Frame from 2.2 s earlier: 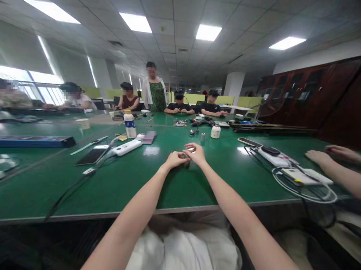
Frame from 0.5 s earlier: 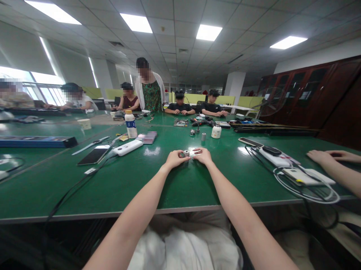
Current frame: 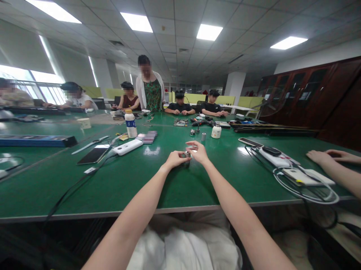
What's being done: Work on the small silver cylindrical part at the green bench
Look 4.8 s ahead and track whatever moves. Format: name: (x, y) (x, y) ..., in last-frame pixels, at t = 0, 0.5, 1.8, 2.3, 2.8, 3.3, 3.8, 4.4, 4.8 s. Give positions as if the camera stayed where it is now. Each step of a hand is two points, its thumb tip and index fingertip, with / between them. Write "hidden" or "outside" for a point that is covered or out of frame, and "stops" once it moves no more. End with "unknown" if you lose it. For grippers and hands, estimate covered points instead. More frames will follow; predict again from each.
right hand: (187, 150)/(186, 144) (186, 152)/(186, 145) (194, 150)/(194, 149) (187, 150)/(185, 144) (188, 147)/(189, 143) (189, 149)/(190, 140) (194, 158)/(193, 151) (190, 151)/(190, 142) (188, 150)/(187, 143)

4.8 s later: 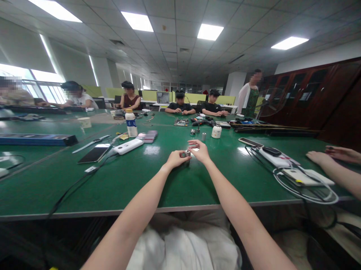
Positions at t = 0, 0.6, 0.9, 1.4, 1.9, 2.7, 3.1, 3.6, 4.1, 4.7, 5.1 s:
right hand: (188, 150)/(187, 143) (188, 151)/(185, 145) (187, 151)/(186, 144) (187, 150)/(189, 143) (189, 151)/(188, 142) (194, 151)/(196, 143) (194, 155)/(195, 149) (193, 154)/(192, 149) (187, 151)/(186, 146) (188, 149)/(189, 144) (187, 150)/(186, 146)

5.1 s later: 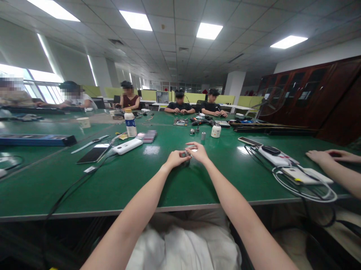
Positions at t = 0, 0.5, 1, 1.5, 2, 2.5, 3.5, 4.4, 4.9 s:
right hand: (186, 150)/(185, 145) (192, 152)/(191, 149) (193, 156)/(193, 151) (189, 149)/(188, 144) (187, 150)/(186, 146) (189, 146)/(188, 144) (186, 151)/(185, 146) (194, 149)/(194, 149) (192, 148)/(193, 141)

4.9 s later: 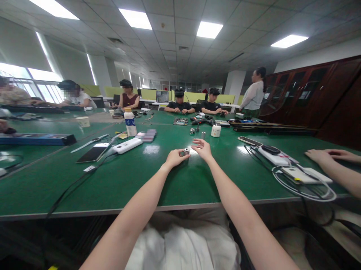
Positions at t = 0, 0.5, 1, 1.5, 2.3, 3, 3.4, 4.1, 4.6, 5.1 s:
right hand: (191, 148)/(193, 141) (187, 149)/(186, 142) (187, 148)/(187, 142) (188, 150)/(187, 142) (188, 151)/(187, 141) (194, 156)/(191, 149) (194, 155)/(191, 149) (188, 148)/(186, 142) (189, 147)/(187, 142) (188, 145)/(187, 141)

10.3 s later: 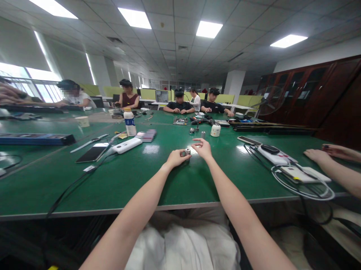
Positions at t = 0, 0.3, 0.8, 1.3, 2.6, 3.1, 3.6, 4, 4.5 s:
right hand: (192, 147)/(192, 142) (196, 150)/(197, 149) (197, 151)/(197, 151) (189, 147)/(189, 142) (189, 149)/(189, 142) (188, 150)/(186, 143) (194, 148)/(194, 144) (196, 150)/(197, 150) (195, 151)/(196, 148)

